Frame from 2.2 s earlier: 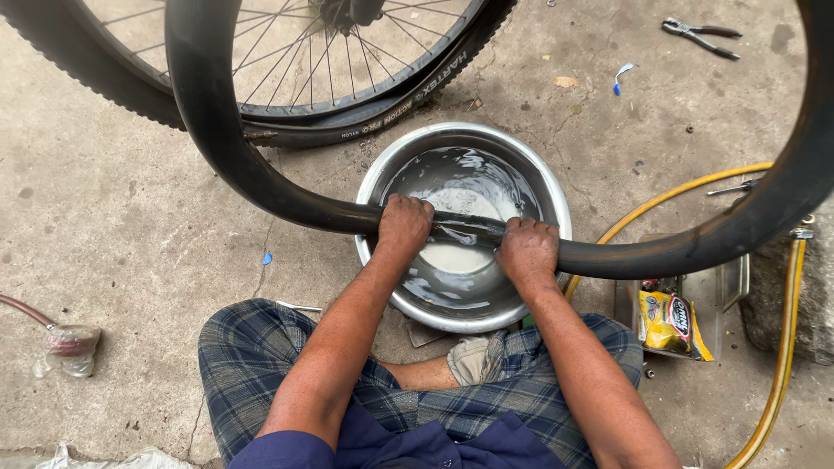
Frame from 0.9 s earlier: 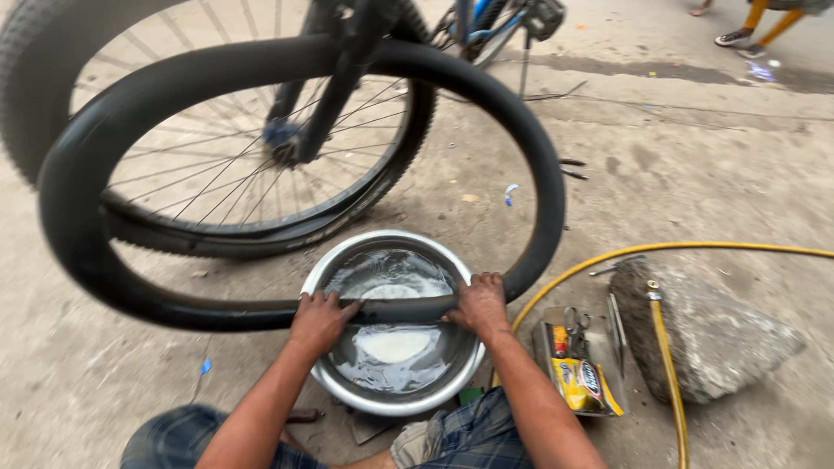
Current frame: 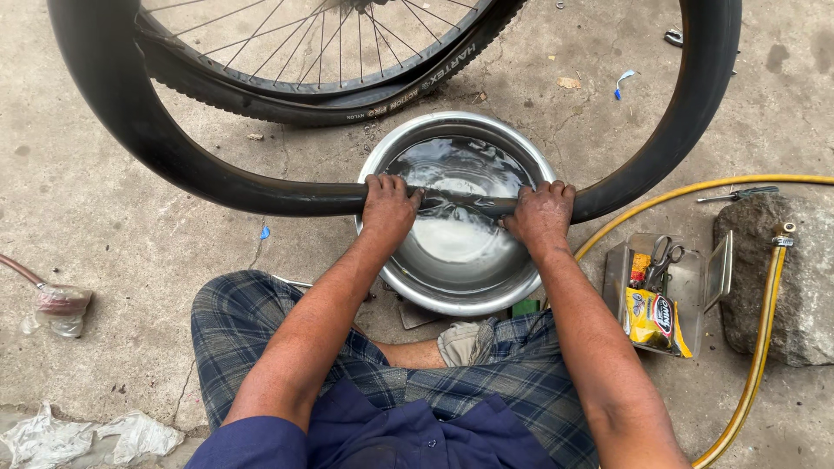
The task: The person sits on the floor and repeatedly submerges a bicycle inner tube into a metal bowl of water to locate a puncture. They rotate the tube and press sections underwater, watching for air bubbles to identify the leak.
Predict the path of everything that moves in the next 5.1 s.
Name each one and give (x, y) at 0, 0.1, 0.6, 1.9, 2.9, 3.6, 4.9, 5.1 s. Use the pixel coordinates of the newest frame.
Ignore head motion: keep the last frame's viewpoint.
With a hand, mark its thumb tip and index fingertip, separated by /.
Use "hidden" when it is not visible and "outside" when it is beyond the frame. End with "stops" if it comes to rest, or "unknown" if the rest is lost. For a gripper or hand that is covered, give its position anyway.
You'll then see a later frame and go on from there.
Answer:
black bicycle inner tube: (464, 205) (464, 204) (463, 204) (462, 206) (462, 206) (462, 207) (393, 203) (370, 208)
left hand: (402, 207)/(418, 191) (404, 208)/(418, 191) (399, 213)/(418, 191) (401, 214)/(418, 191) (399, 217)/(418, 192) (400, 216)/(420, 193) (308, 192)/(336, 173) (283, 206)/(313, 181)
right hand: (505, 223)/(528, 199) (505, 225)/(527, 202) (503, 224)/(526, 200) (502, 226)/(526, 202) (502, 226)/(525, 204) (501, 228)/(525, 204) (446, 225)/(470, 194) (419, 228)/(439, 198)

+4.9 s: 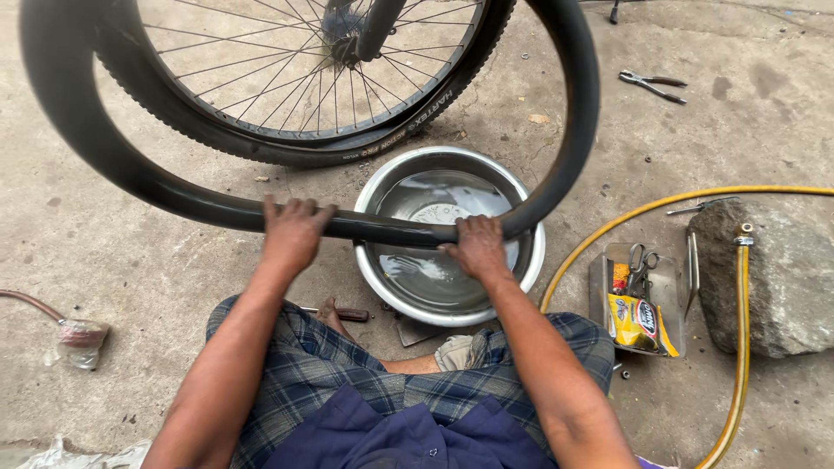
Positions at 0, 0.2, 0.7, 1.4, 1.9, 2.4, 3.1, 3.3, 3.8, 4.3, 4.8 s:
black bicycle inner tube: (388, 231) (367, 236) (445, 233) (454, 227) (454, 225) (456, 226) (455, 226) (456, 227) (377, 198) (346, 172) (349, 162)
left hand: (310, 223)/(336, 205) (288, 237)/(314, 213) (388, 241)/(404, 232) (400, 247)/(397, 236) (398, 250)/(400, 235) (396, 253)/(402, 237) (399, 252)/(410, 231) (404, 236)/(415, 220) (290, 221)/(297, 183) (205, 137)/(222, 91) (201, 130)/(192, 78)
right hand: (439, 248)/(459, 219) (414, 252)/(431, 224) (491, 231)/(497, 195) (496, 232)/(506, 201) (496, 232)/(506, 201) (496, 232)/(506, 203) (498, 231)/(506, 203) (499, 229)/(504, 201) (519, 174)/(538, 144) (444, 4)/outside (470, 20)/outside

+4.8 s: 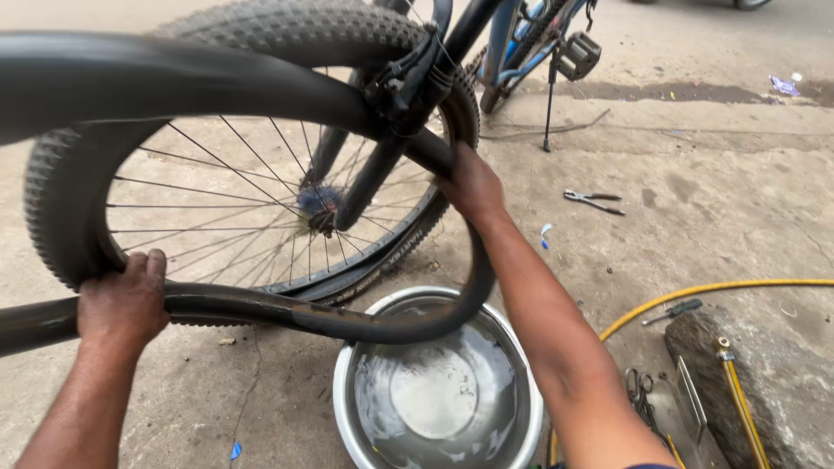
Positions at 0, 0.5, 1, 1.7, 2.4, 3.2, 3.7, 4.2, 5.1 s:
black bicycle inner tube: (326, 322) (351, 323) (375, 353) (449, 369) (446, 370) (452, 365) (448, 367) stops
left hand: (159, 308)/(154, 256) (166, 292)/(160, 241) (218, 339)/(252, 285) (375, 379)/(390, 364) (382, 379)/(382, 364) (384, 373)/(385, 358) (385, 375)/(385, 359) (385, 377)/(387, 360) (380, 380)/(391, 364)
right hand: (433, 179)/(456, 159) (491, 244)/(520, 209) (479, 365)/(494, 337) (515, 380)/(528, 352) (509, 381)/(521, 355) (503, 380)/(517, 352) stops

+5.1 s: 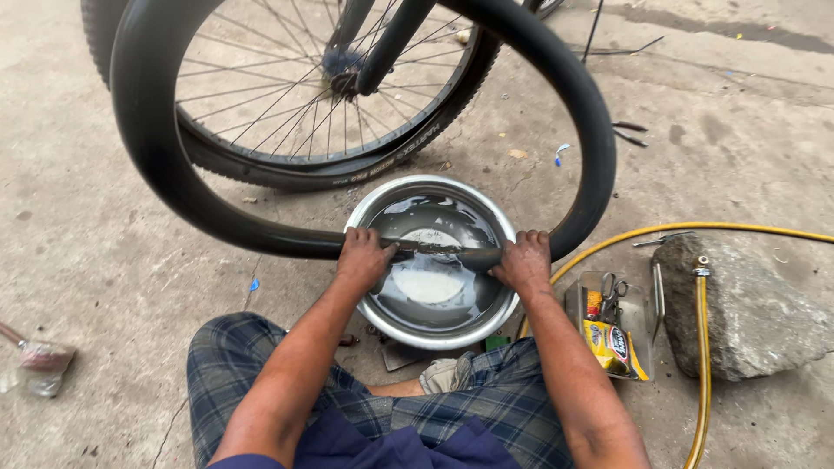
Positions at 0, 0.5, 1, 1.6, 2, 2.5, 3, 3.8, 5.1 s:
black bicycle inner tube: (443, 254) (384, 266) (424, 269) (438, 262) stops
left hand: (383, 254)/(394, 245) (293, 256)/(318, 239) (383, 270)/(405, 262) (385, 278)/(391, 269) (387, 279)/(390, 269) (384, 282)/(392, 270) (385, 282)/(393, 268) (385, 280)/(392, 269) (391, 270)/(398, 255)
right hand: (493, 272)/(509, 248) (447, 284)/(458, 256) (443, 285)/(455, 254) (478, 266)/(481, 240) stops

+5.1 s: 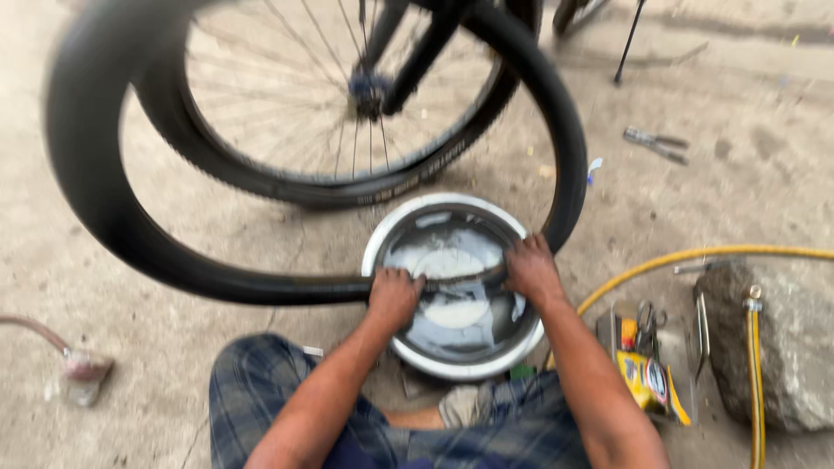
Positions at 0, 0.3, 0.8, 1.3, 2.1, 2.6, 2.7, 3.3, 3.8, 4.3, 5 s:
black bicycle inner tube: (461, 283) (463, 274) (398, 241) (381, 212) (428, 233) (410, 225) (408, 225) (423, 229) (480, 282) (497, 289) (496, 290)
left hand: (413, 290)/(422, 275) (403, 294)/(406, 265) (289, 254)/(288, 217) (230, 196)/(245, 132) (241, 166)/(241, 138) (245, 167)/(242, 142) (248, 165)/(241, 141) (258, 158)/(246, 138) (335, 266)/(359, 227) (398, 284)/(410, 275) (406, 283)/(402, 270)
right hand: (507, 285)/(511, 260) (518, 273)/(520, 239) (514, 178)/(532, 161) (472, 72)/(513, 18) (594, 208)/(626, 215) (504, 68)/(547, 17) (503, 63)/(542, 24) (533, 196)/(565, 166) (600, 304)/(622, 272) (586, 321)/(608, 295) (575, 319)/(595, 295)

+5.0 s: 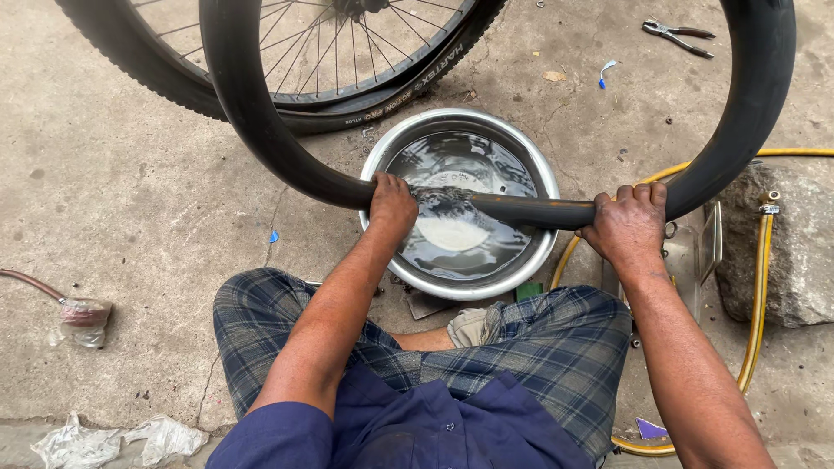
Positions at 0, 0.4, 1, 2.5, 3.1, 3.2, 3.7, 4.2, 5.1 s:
black bicycle inner tube: (500, 208) (499, 208) (501, 209) (470, 211) (459, 218) stops
left hand: (405, 207)/(400, 194) (403, 212)/(401, 196) (403, 212)/(401, 197) (378, 212)/(397, 199) (402, 216)/(405, 206) stops
right hand: (583, 234)/(605, 207) (581, 234)/(605, 208) (579, 237)/(603, 209) (542, 241)/(565, 214) (504, 243)/(521, 218) stops

